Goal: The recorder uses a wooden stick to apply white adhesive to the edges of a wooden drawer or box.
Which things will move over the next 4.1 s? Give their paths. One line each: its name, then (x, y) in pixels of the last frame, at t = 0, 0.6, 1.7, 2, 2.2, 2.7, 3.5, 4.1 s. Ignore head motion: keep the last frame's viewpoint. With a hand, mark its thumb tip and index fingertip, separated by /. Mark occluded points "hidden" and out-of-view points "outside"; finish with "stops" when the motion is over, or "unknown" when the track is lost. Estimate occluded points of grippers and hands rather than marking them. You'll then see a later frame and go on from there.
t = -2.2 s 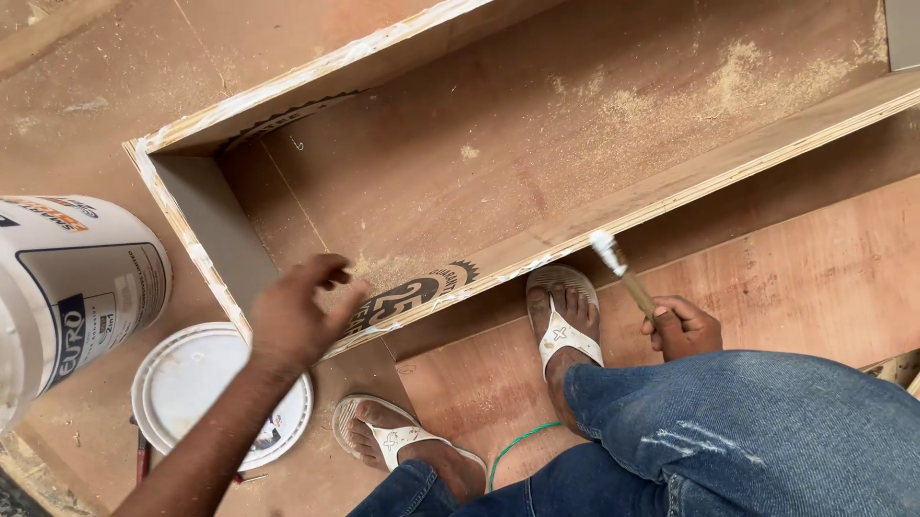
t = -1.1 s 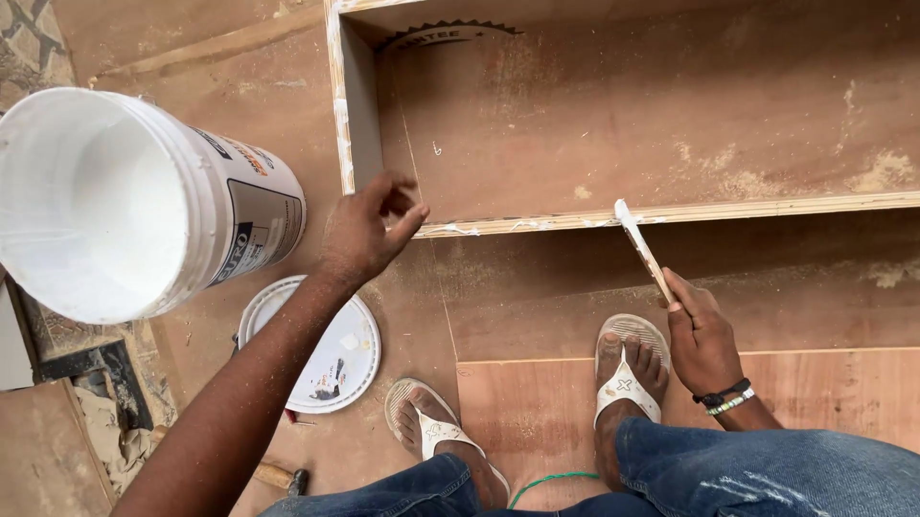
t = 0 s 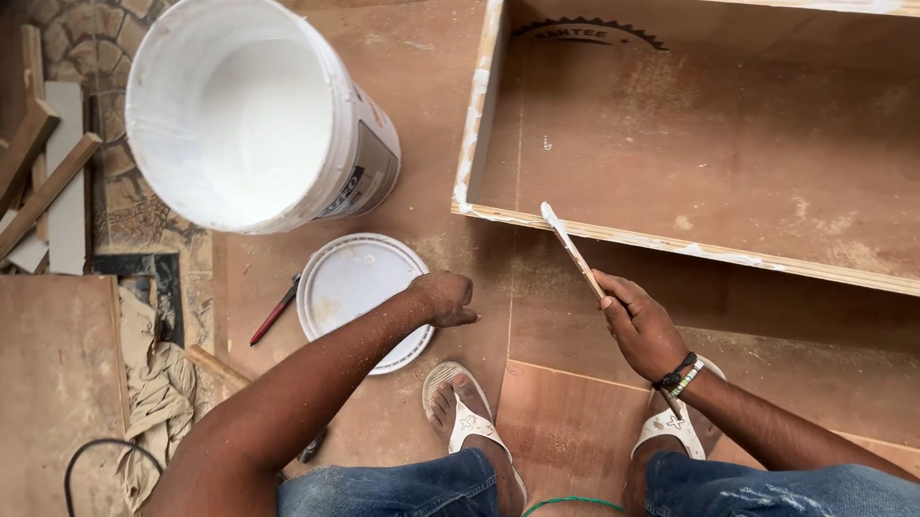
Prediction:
wooden glue stick: (607, 302) (546, 279) (586, 281) (579, 271) (584, 290) (592, 296) (680, 318) (748, 329)
left hand: (475, 320)/(459, 302) (463, 327)/(446, 311) (468, 319)/(452, 301) (464, 322)/(451, 302) (464, 323)/(450, 305) (468, 321)/(452, 304) (486, 321)/(471, 300) (493, 316)/(480, 291)
right hand: (602, 301)/(592, 271) (538, 270)/(528, 247) (582, 282)/(579, 253) (571, 276)/(567, 246) (582, 287)/(579, 255) (589, 299)/(584, 265) (684, 315)/(687, 283) (735, 323)/(741, 294)

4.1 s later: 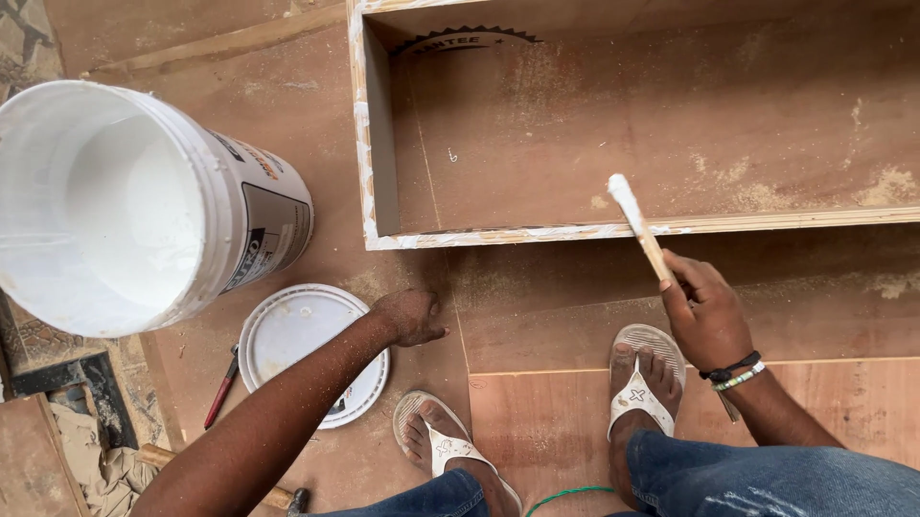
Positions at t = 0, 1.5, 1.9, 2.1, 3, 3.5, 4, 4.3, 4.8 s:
wooden glue stick: (673, 290) (690, 330) (700, 319) (657, 331) (168, 222) (154, 233) (220, 227) (256, 222) (788, 292)
left hand: (445, 335)/(428, 313) (457, 327)/(441, 307) (456, 325)/(439, 304) (451, 327)/(433, 305) (449, 320)/(434, 304) (436, 322)/(421, 305) (423, 325)/(412, 305) (408, 320)/(393, 304) (412, 306)/(402, 294)
right hand: (660, 288)/(659, 258) (688, 334)/(697, 307) (688, 329)/(692, 303) (649, 338)/(647, 306) (141, 273)/(151, 262) (125, 288)/(137, 278) (224, 237)/(218, 211) (240, 241)/(246, 210) (797, 307)/(783, 274)

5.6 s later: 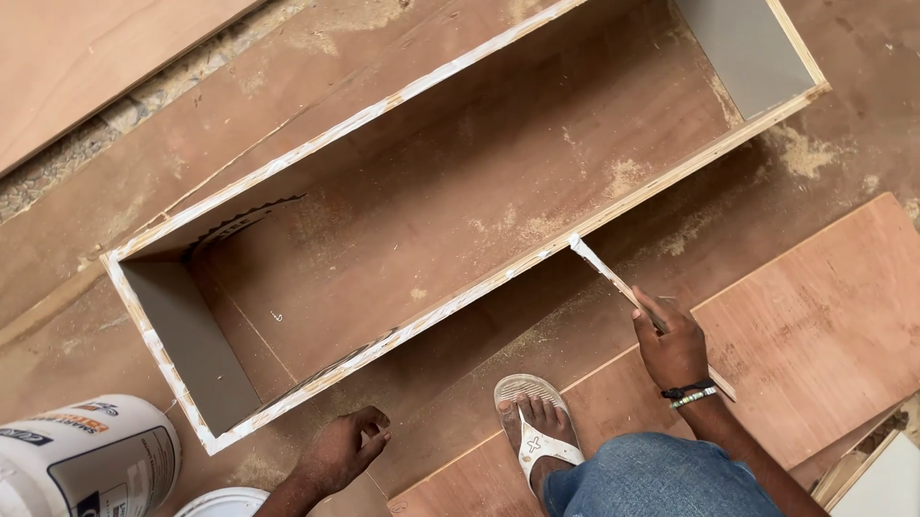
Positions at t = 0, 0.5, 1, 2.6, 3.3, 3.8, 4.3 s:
wooden glue stick: (648, 313) (695, 289) (739, 240) (796, 148) (205, 353) outside outside
left hand: (386, 438)/(381, 428) (399, 427)/(392, 416) (402, 417)/(393, 406) (392, 395)/(388, 382) (428, 392)/(421, 376) (451, 416)/(448, 391) (433, 450)/(427, 415)
right hand: (636, 312)/(636, 288) (683, 289)/(692, 265) (739, 240)/(734, 222) (787, 136)/(794, 121) (216, 362)/(197, 338) outside outside/(58, 500)

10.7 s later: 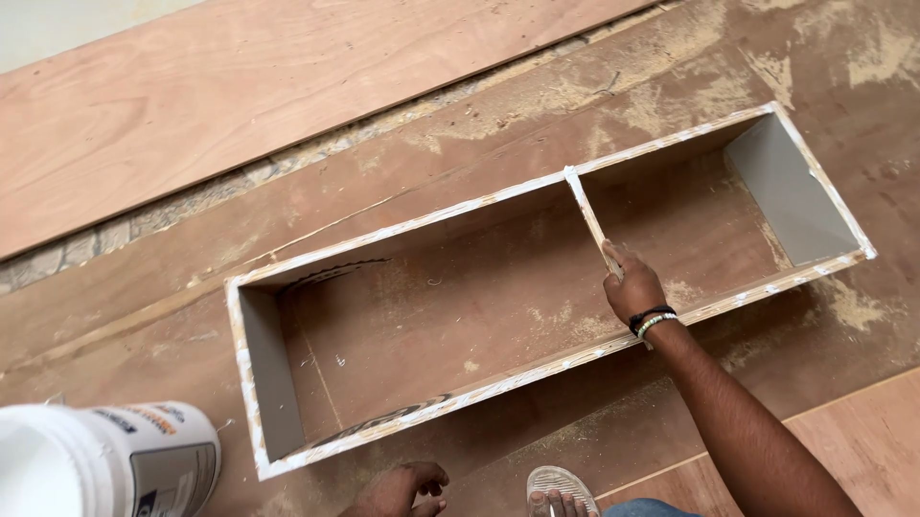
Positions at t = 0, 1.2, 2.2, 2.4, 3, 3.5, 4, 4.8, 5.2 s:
wooden glue stick: (609, 258) (381, 301) (363, 389) (370, 401) (457, 454) (530, 460) (581, 466) (635, 476) (631, 456)
left hand: (440, 504)/(436, 485) outside/(398, 510) outside/(409, 508) outside/(410, 508) outside/(406, 514) outside/(400, 505) outside/(398, 501) outside/(395, 495) (399, 513)/(395, 492)
right hand: (616, 276)/(611, 242) (392, 319)/(375, 287) (388, 395)/(351, 384) (398, 406)/(358, 401) (481, 470)/(446, 444) (553, 476)/(530, 445) (600, 480)/(581, 453) (641, 495)/(634, 476) (641, 484)/(636, 467)

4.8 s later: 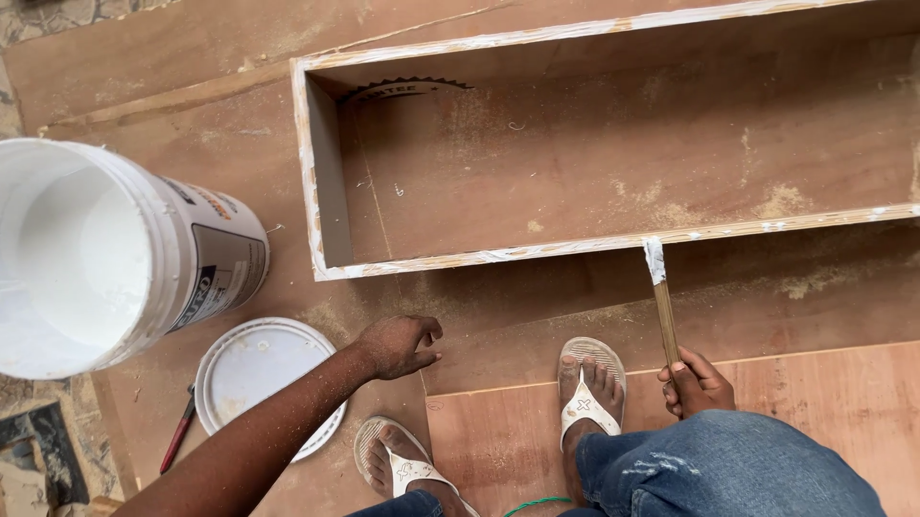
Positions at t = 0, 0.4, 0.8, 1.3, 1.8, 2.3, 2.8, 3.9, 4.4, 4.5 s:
wooden glue stick: (671, 349) (671, 331) (718, 320) (721, 302) (763, 300) (767, 297) (747, 301) (673, 300) (847, 261) (886, 253)
left hand: (436, 359)/(431, 339) (437, 356)/(431, 336) (438, 352)/(433, 333) (438, 350)/(433, 332) (446, 348)/(440, 330) (447, 346)/(441, 328) (449, 343)/(443, 325) (448, 337)/(441, 317) stops
right hand: (675, 367)/(668, 348) (678, 357)/(673, 341) (715, 349)/(711, 329) (711, 331)/(708, 312) (765, 313)/(755, 293) (771, 321)/(785, 293) (740, 327)/(775, 296) (668, 335)/(682, 299) (828, 295)/(849, 260) (865, 279)/(892, 245)

